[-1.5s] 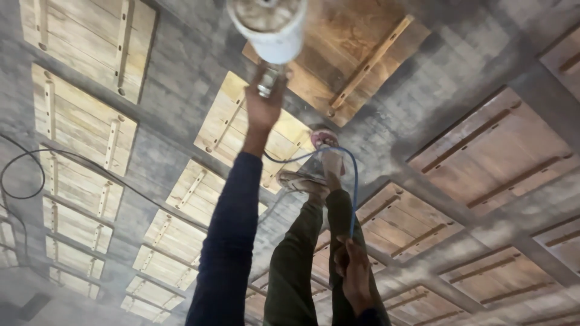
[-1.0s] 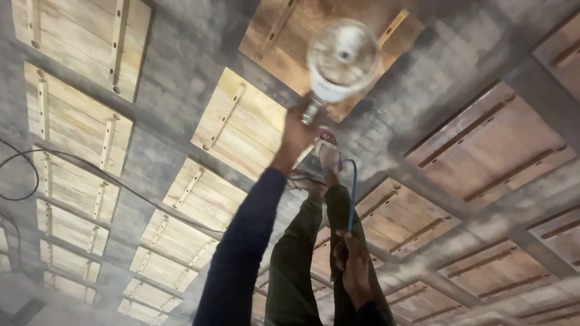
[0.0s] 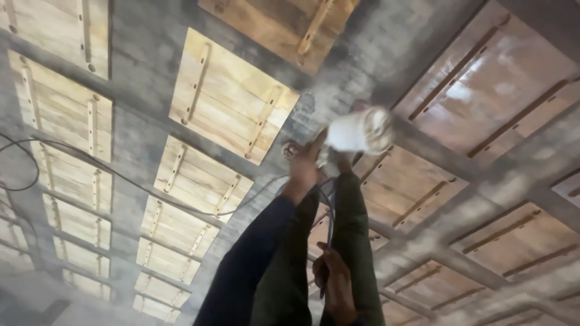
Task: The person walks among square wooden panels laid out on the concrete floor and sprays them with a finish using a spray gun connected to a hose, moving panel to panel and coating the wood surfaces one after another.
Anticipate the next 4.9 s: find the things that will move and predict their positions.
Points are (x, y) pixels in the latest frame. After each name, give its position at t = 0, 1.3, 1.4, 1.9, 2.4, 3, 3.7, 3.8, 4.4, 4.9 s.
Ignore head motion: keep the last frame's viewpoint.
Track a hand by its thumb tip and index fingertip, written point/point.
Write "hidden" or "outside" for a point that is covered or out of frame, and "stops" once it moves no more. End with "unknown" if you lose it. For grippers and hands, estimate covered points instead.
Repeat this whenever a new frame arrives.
spray gun with white cup: (353, 134) (385, 118) (392, 118) (387, 64) (388, 68) (273, 89) (225, 32) (183, 76) outside outside
blue air hose: (331, 208) (391, 177) (401, 169) (404, 158) (400, 155) (333, 145) (243, 112) (218, 126) (105, 97) outside
left hand: (324, 161)/(324, 129) (366, 155)/(358, 125) (370, 148)/(363, 119) (379, 113)/(360, 81) (375, 115)/(357, 82) (280, 133)/(256, 109) (216, 85)/(193, 44) (182, 115)/(161, 91) (61, 11)/outside outside
right hand: (328, 251)/(317, 246) (370, 255)/(357, 246) (372, 254)/(361, 245) (374, 248)/(361, 241) (374, 244)/(363, 238) (359, 236)/(350, 228) (263, 201)/(264, 213) (239, 199)/(240, 200) (127, 198)/(137, 198) (92, 136)/(101, 145)

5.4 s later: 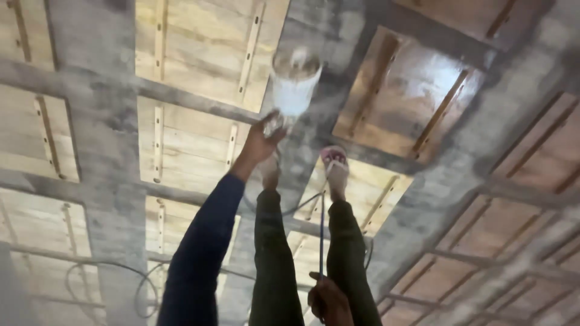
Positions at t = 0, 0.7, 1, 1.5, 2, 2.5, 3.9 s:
spray gun with white cup: (293, 89) (281, 102) (295, 56) (301, 94) (306, 49) outside outside
blue air hose: (323, 195) (269, 184) (288, 188) (268, 165) (304, 162) (304, 86) outside
left hand: (285, 124)/(279, 105) (264, 138)/(264, 121) (281, 99)/(277, 78) (274, 126)/(275, 105) (294, 92)/(289, 72) outside outside
right hand: (321, 277)/(311, 273) (256, 273)/(246, 270) (258, 268)/(249, 262) (249, 231)/(242, 226) (257, 228)/(247, 222) (262, 167)/(252, 170) (338, 1)/outside

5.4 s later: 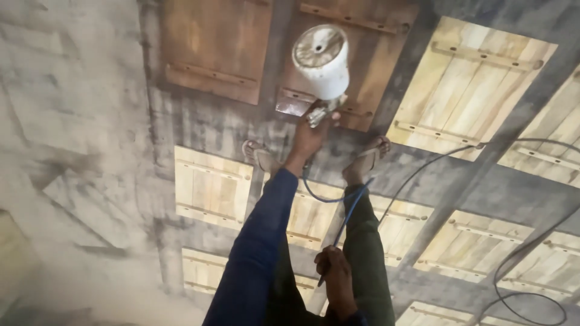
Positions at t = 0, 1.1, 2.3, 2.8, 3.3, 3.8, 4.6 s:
spray gun with white cup: (324, 72) outside (370, 135) (388, 144) (372, 132) (355, 112) (332, 118)
blue air hose: (364, 187) (396, 148) (449, 197) (485, 204) (495, 175) (480, 172) (488, 164)
left hand: (332, 114)/(327, 102) (351, 42)/(345, 19) (386, 172)/(367, 157) (407, 177)/(388, 165) (403, 158)/(391, 152) (381, 144)/(362, 135) (367, 144)/(354, 135)
right hand: (332, 249)/(322, 255) (365, 234)/(349, 242) (478, 264)/(463, 266) (491, 261)/(473, 262) (492, 251)/(478, 258) (484, 248)/(470, 254) (471, 242)/(458, 248)

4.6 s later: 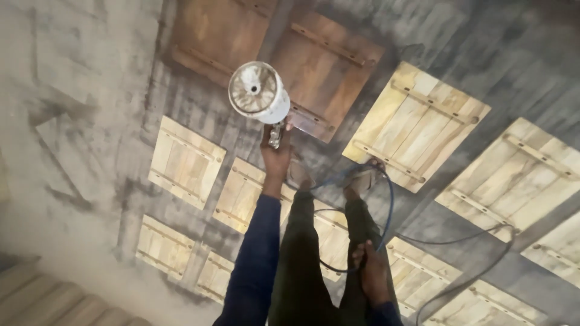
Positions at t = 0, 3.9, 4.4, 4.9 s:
spray gun with white cup: (266, 101) outside outside (59, 157)
blue air hose: (384, 172) outside outside (128, 225)
left hand: (288, 129)/(282, 121) outside outside (25, 170)/(42, 162)

